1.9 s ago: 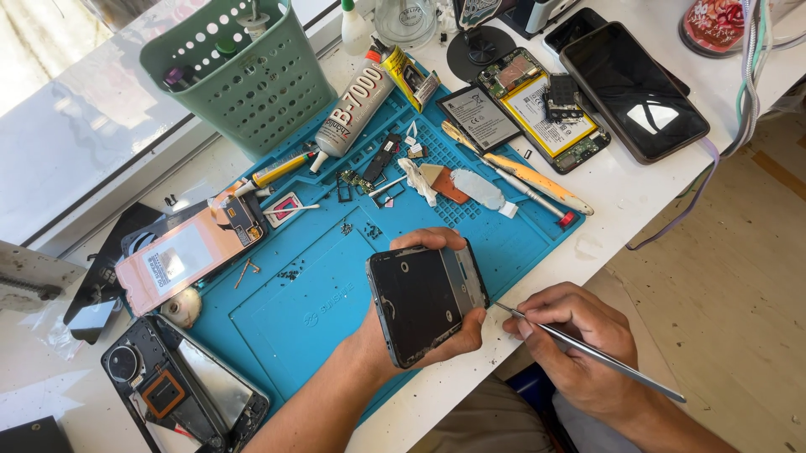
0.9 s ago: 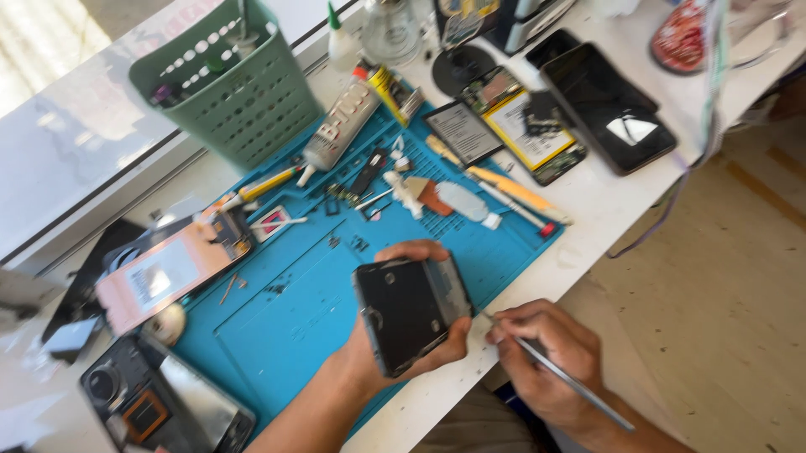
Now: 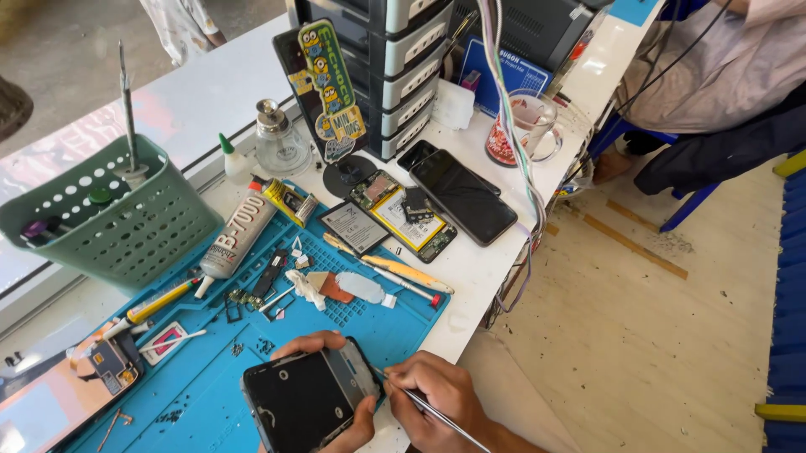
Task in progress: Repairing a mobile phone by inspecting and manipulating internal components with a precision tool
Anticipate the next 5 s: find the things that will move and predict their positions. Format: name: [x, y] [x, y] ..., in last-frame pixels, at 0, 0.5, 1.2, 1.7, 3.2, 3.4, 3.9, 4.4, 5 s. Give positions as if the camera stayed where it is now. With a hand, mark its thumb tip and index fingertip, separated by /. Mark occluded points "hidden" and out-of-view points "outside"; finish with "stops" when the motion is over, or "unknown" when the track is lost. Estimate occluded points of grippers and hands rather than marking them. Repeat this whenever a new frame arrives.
slim metal scalpel tool: [432, 410] [432, 418] [425, 411] [424, 421] [436, 421] [435, 410] [457, 431] [436, 415] [438, 418]
right hand: [390, 383]/[402, 390] [399, 397]/[408, 406] [395, 396]/[401, 399] [403, 412]/[413, 419] [402, 408]/[409, 415] [389, 385]/[398, 394] [403, 409]/[410, 411] [388, 387]/[393, 389] [387, 390]/[393, 393]

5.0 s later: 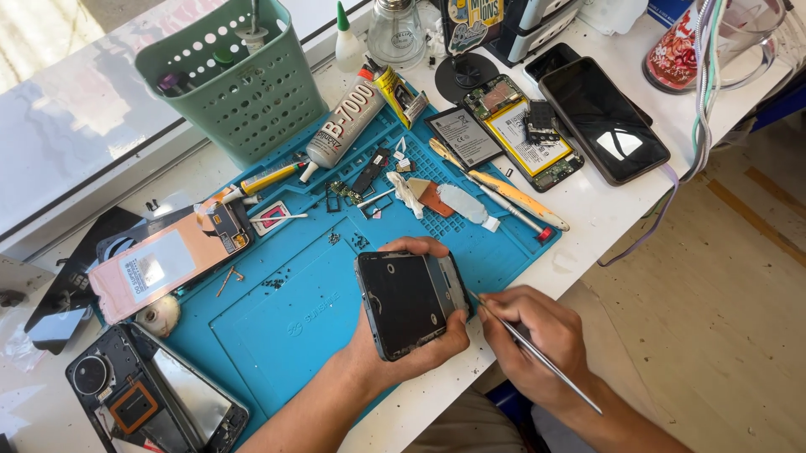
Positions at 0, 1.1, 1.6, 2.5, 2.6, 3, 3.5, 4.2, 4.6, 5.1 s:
black phone midframe: [412, 302] [398, 291] [399, 300] [427, 326] [421, 316] [434, 316] [407, 320] [381, 294] [376, 290] [384, 294]
slim metal scalpel tool: [535, 352] [602, 308] [651, 352] [522, 334] [524, 337] [518, 326] [517, 327] [584, 315] [600, 307] [604, 308]
left hand: [460, 316]/[427, 251] [440, 313]/[426, 249] [425, 344]/[426, 255] [471, 356]/[468, 281] [468, 347]/[456, 270] [467, 346]/[466, 248] [366, 273]/[380, 216] [347, 259]/[341, 216] [345, 258]/[337, 213] [354, 260]/[345, 217]
right hand: [482, 312]/[489, 316] [545, 284]/[531, 273] [585, 343]/[543, 324] [502, 331]/[530, 358] [510, 339]/[500, 351] [495, 347]/[498, 349] [485, 348]/[474, 343] [554, 329]/[561, 327] [602, 295]/[548, 333] [555, 334]/[569, 319]

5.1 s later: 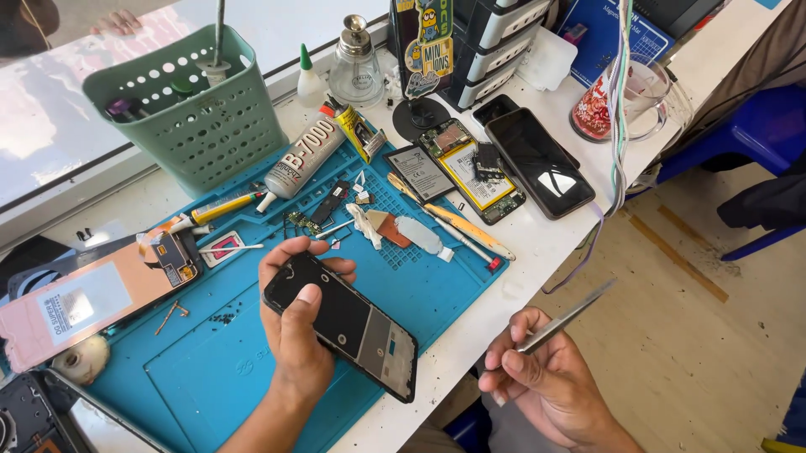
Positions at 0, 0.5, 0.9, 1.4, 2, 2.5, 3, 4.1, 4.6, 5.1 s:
slim metal scalpel tool: [549, 331] [547, 339] [541, 357] [505, 366] [495, 362] [474, 390] [478, 403] [492, 359] [508, 350] [519, 362]
left hand: [314, 290]/[305, 247] [315, 291]/[306, 247] [304, 292]/[291, 249] [319, 322]/[304, 266] [324, 331]/[310, 271] [311, 313]/[302, 262] [307, 294]/[300, 256] [312, 290]/[302, 248] [313, 289]/[304, 250] [316, 299]/[308, 249]
right hand: [507, 357]/[519, 343] [511, 359]/[516, 354] [485, 364]/[467, 347] [451, 355]/[447, 345] [441, 353]/[439, 340] [429, 363]/[429, 352] [431, 375]/[430, 360] [436, 345]/[436, 338] [449, 333]/[450, 326] [461, 349]/[460, 340]

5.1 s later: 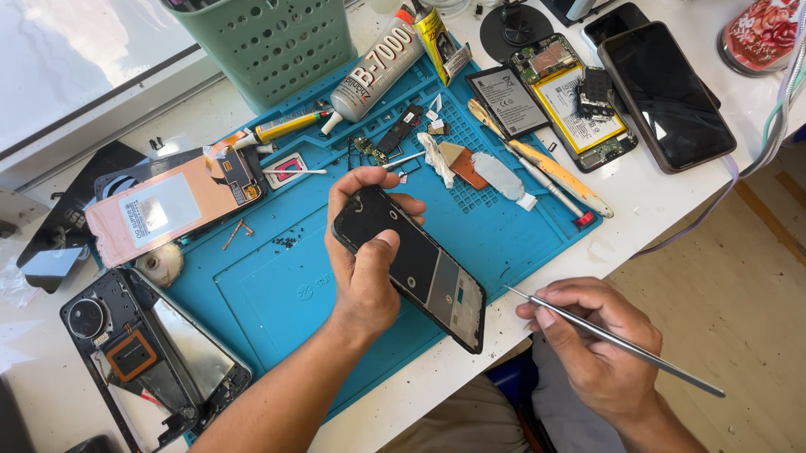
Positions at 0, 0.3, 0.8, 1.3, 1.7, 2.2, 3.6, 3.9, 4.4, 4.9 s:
slim metal scalpel tool: [613, 340] [592, 350] [585, 353] [551, 367] [572, 372] [561, 377] [551, 343] [573, 362] [581, 359] [579, 318]
left hand: [389, 239]/[382, 181] [398, 252]/[390, 187] [399, 253]/[390, 188] [387, 221]/[365, 157] [382, 229]/[379, 169] [390, 248]/[384, 178] [392, 217]/[375, 179] stops
right hand: [542, 314]/[541, 304] [520, 324]/[526, 321] [516, 328]/[524, 318] [502, 330]/[512, 328] [515, 336]/[521, 336] [508, 337]/[511, 339] [496, 309]/[505, 310] [521, 337]/[519, 327] [523, 337]/[522, 327] [506, 299]/[510, 285]

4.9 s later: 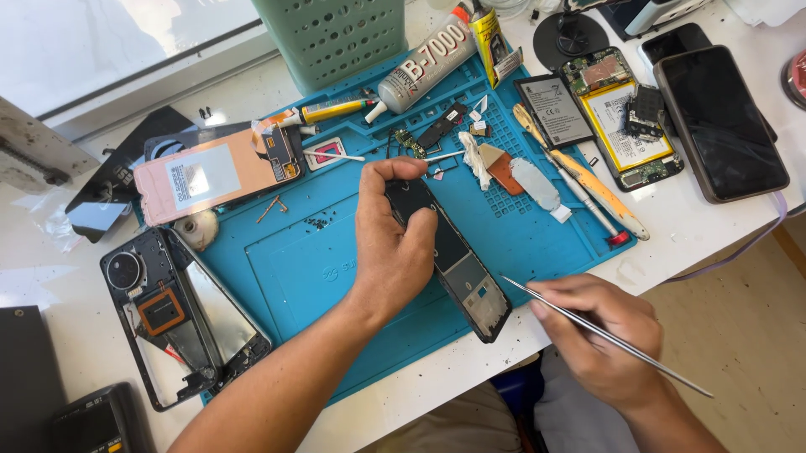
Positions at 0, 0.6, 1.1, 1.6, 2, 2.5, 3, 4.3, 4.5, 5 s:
slim metal scalpel tool: [606, 336] [613, 365] [610, 367] [622, 335] [625, 326] [624, 359] [575, 351] [558, 324] [557, 330] [560, 330]
right hand: [532, 307]/[538, 293] [540, 332]/[551, 324] [539, 336]/[548, 327] [553, 323]/[552, 316] [552, 308]/[550, 309] [549, 325]/[550, 330] [519, 312]/[532, 318] [500, 288]/[507, 290] [502, 292]/[507, 294] [505, 291]/[511, 297]

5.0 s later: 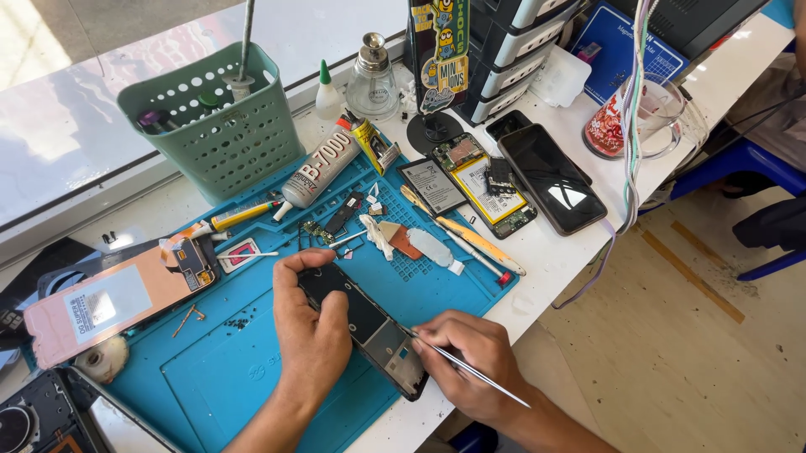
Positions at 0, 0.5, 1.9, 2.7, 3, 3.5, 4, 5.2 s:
black phone midframe: [365, 326] [366, 327] [365, 328] [363, 328] [361, 326] [363, 327] [366, 332] [420, 352]
slim metal scalpel tool: [466, 367] [494, 377] [462, 353] [461, 353] [444, 338] [449, 349] [444, 347] [495, 370]
left hand: [332, 298]/[325, 264] [335, 292]/[325, 263] [334, 290]/[324, 261] [334, 290]/[324, 261] [334, 292]/[326, 263] [333, 292]/[325, 262] [335, 301]/[327, 267] [402, 310]/[405, 290]
right hand: [415, 344]/[421, 349] [431, 355]/[437, 358] [405, 333]/[411, 333] [405, 335]/[411, 339] [388, 320]/[396, 322] [395, 331]/[405, 330] [393, 325]/[403, 324] [472, 358]/[484, 354]

